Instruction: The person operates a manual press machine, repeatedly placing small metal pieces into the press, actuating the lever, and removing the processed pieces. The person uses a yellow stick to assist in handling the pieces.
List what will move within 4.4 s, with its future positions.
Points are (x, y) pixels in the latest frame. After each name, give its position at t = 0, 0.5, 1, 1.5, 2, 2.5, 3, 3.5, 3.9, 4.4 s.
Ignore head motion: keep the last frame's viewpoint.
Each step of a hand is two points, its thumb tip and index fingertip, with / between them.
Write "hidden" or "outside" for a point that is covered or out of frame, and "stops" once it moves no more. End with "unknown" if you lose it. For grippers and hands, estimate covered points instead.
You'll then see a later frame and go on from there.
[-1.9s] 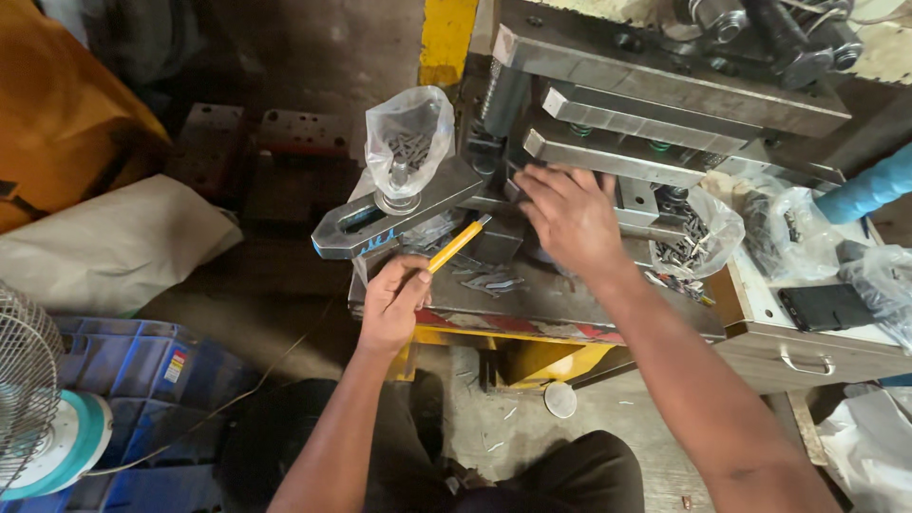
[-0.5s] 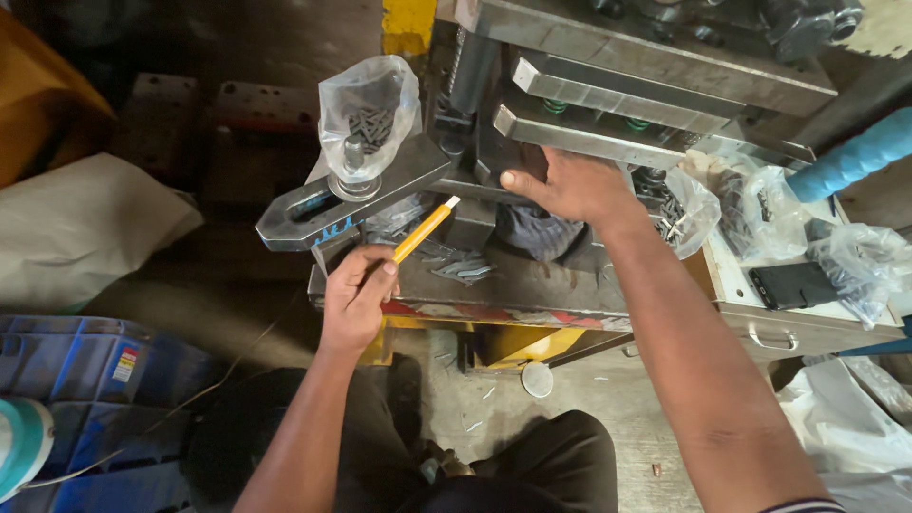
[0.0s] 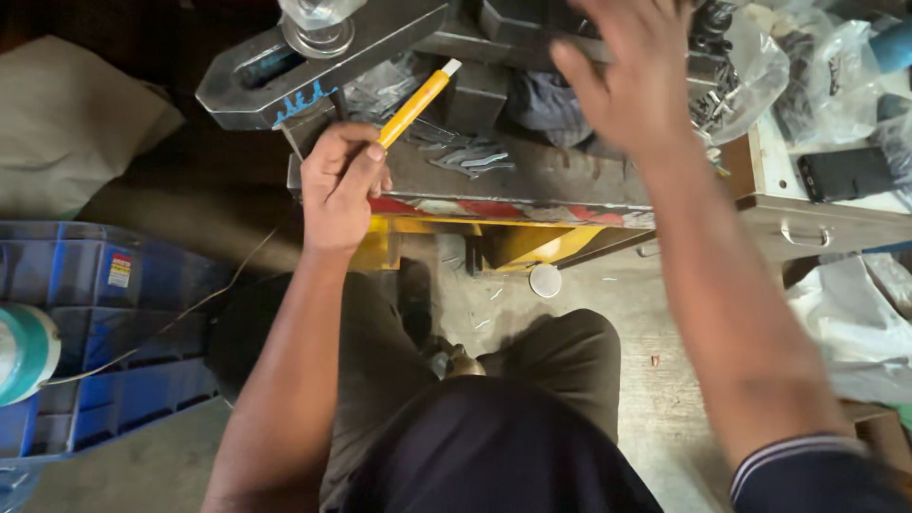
yellow stick with metal tip: (415, 107) (411, 107) (409, 108) (417, 109) (425, 107) (433, 104) (435, 104) (431, 107) (430, 106) (419, 111)
left hand: (377, 148)/(378, 138) (373, 150)/(375, 140) (371, 154)/(373, 146) (383, 152)/(387, 144) (395, 150)/(399, 139) (405, 149)/(408, 139) (407, 151)/(411, 141) (406, 151)/(410, 142) (402, 154)/(405, 147) (385, 159)/(389, 149)
right hand: (565, 68)/(584, 36) (520, 190)/(538, 162) (525, 206)/(535, 192) (568, 212)/(553, 190) (606, 60)/(599, 34) outside (538, 2)/outside (552, 24)/outside (549, 49)/outside (532, 63)/outside

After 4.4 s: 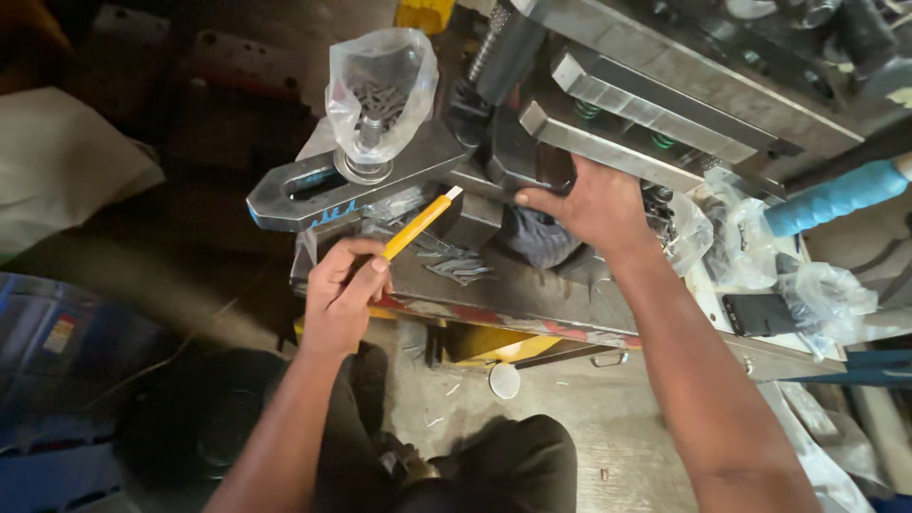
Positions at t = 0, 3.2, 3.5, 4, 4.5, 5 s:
yellow stick with metal tip: (418, 227) (442, 223) (402, 230) (487, 176) (468, 163) (464, 167)
left hand: (380, 264)/(384, 255) (423, 244)/(414, 220) (359, 258)/(366, 247) (450, 196)/(455, 190) (438, 173)/(443, 165) (427, 185)/(430, 180)
right hand: (518, 203)/(560, 123) (533, 256)/(530, 255) (543, 307)/(546, 315) (522, 312)/(530, 326) (523, 313)/(537, 326) (528, 316)/(541, 324)

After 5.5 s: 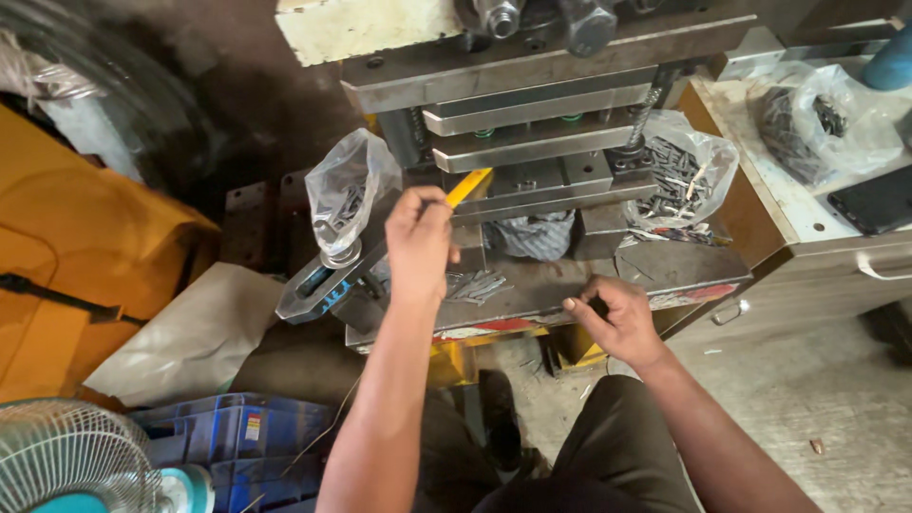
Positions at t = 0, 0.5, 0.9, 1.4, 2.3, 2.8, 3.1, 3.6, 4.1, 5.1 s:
yellow stick with metal tip: (465, 188) (473, 191) (464, 194) (466, 209) (442, 262) (439, 263) (444, 261) (440, 258) (437, 264) (436, 266)
left hand: (444, 207)/(446, 201) (460, 205)/(459, 203) (441, 211)/(438, 206) (441, 245)/(438, 241) (432, 304)/(436, 295) (430, 303)/(430, 292) (431, 301)/(437, 290) (428, 293)/(431, 288) (424, 302)/(424, 293) (422, 304)/(423, 294)
right hand: (567, 301)/(586, 303) (566, 304)/(584, 306) (566, 303)/(584, 304) (575, 299)/(591, 302) (534, 145)/(552, 99) (514, 189)/(490, 127) (498, 193)/(484, 172) (384, 184)/(370, 146) (471, 207)/(489, 135) (474, 202)/(487, 188)

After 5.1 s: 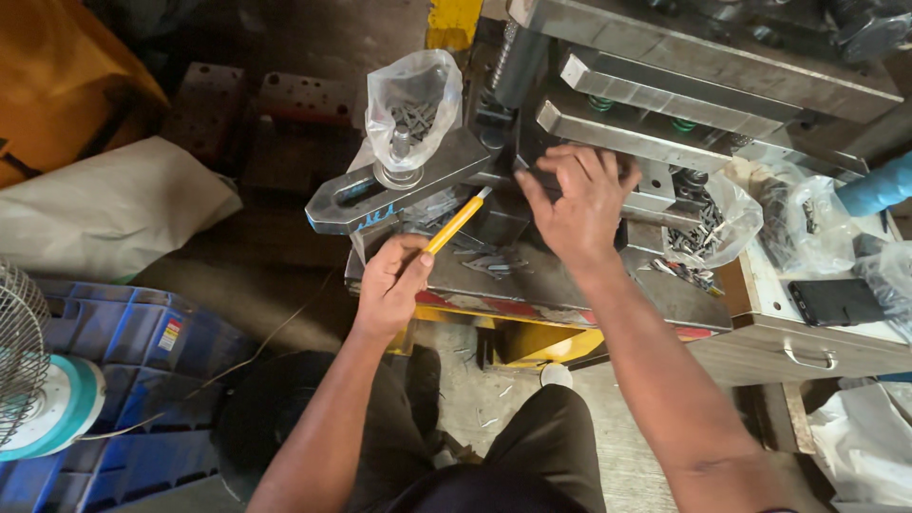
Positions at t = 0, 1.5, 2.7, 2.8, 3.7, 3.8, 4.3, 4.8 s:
right hand: (522, 175)/(544, 167) (558, 165)/(551, 156) (499, 186)/(529, 145) (505, 189)/(532, 144) (539, 185)/(571, 115) (543, 184)/(574, 116) (560, 186)/(584, 113) (576, 207)/(589, 175)

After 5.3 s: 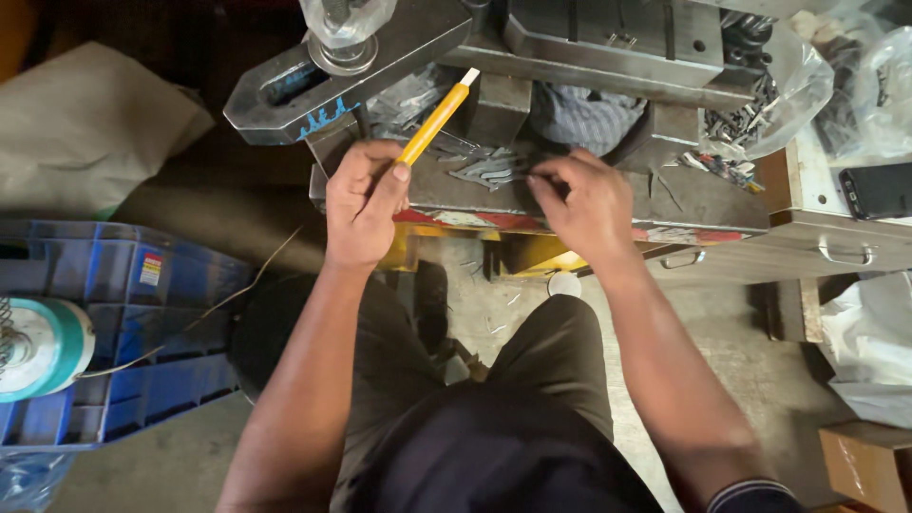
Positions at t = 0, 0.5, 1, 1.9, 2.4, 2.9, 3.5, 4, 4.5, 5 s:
yellow stick with metal tip: (433, 124) (433, 124) (437, 126) (447, 125) (449, 121) (450, 123) (432, 122) (588, 44) (613, 33) (576, 22)
left hand: (404, 167)/(402, 152) (402, 169)/(402, 155) (408, 170)/(408, 158) (423, 170)/(425, 157) (426, 169)/(427, 156) (426, 172)/(427, 158) (402, 165)/(404, 156) (552, 79)/(554, 76) (577, 51)/(582, 47) (555, 33)/(555, 27)
right hand: (536, 180)/(541, 176) (555, 197)/(567, 190) (602, 160)/(603, 150) (581, 34)/outside (589, 38)/outside (580, 70)/outside (551, 82)/outside (578, 186)/(594, 184) (575, 196)/(585, 174) (571, 197)/(582, 176)

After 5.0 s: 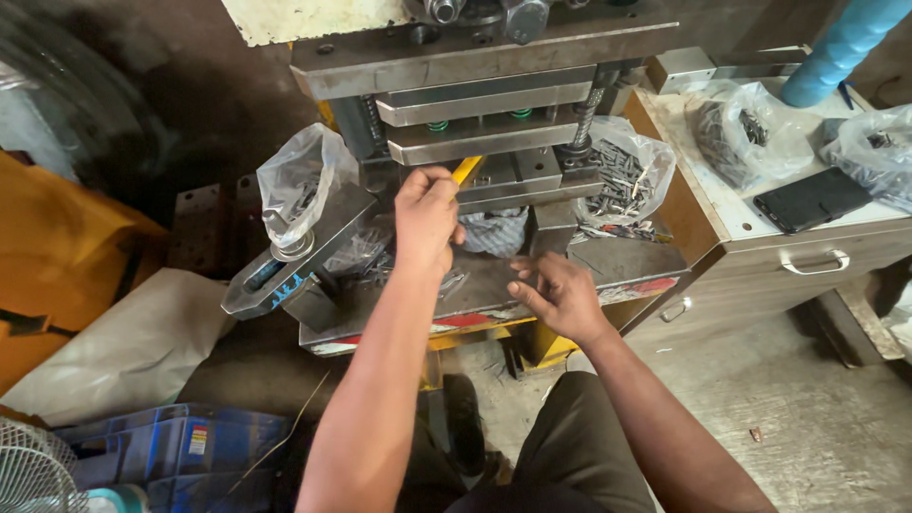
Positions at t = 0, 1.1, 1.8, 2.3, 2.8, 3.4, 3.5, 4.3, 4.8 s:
yellow stick with metal tip: (465, 170) (401, 271) (403, 269) (404, 254) (421, 261) (391, 273) (390, 272) (400, 266) (400, 265)
left hand: (453, 181)/(452, 177) (370, 302)/(370, 301) (378, 302)/(376, 297) (403, 255)/(404, 243) (391, 307)/(394, 293) (359, 310)/(359, 301) (361, 308)/(360, 300) (372, 302)/(373, 296) (373, 301)/(374, 295)
right hand: (513, 288)/(518, 269) (494, 216)/(518, 139) (511, 219)/(541, 154) unknown

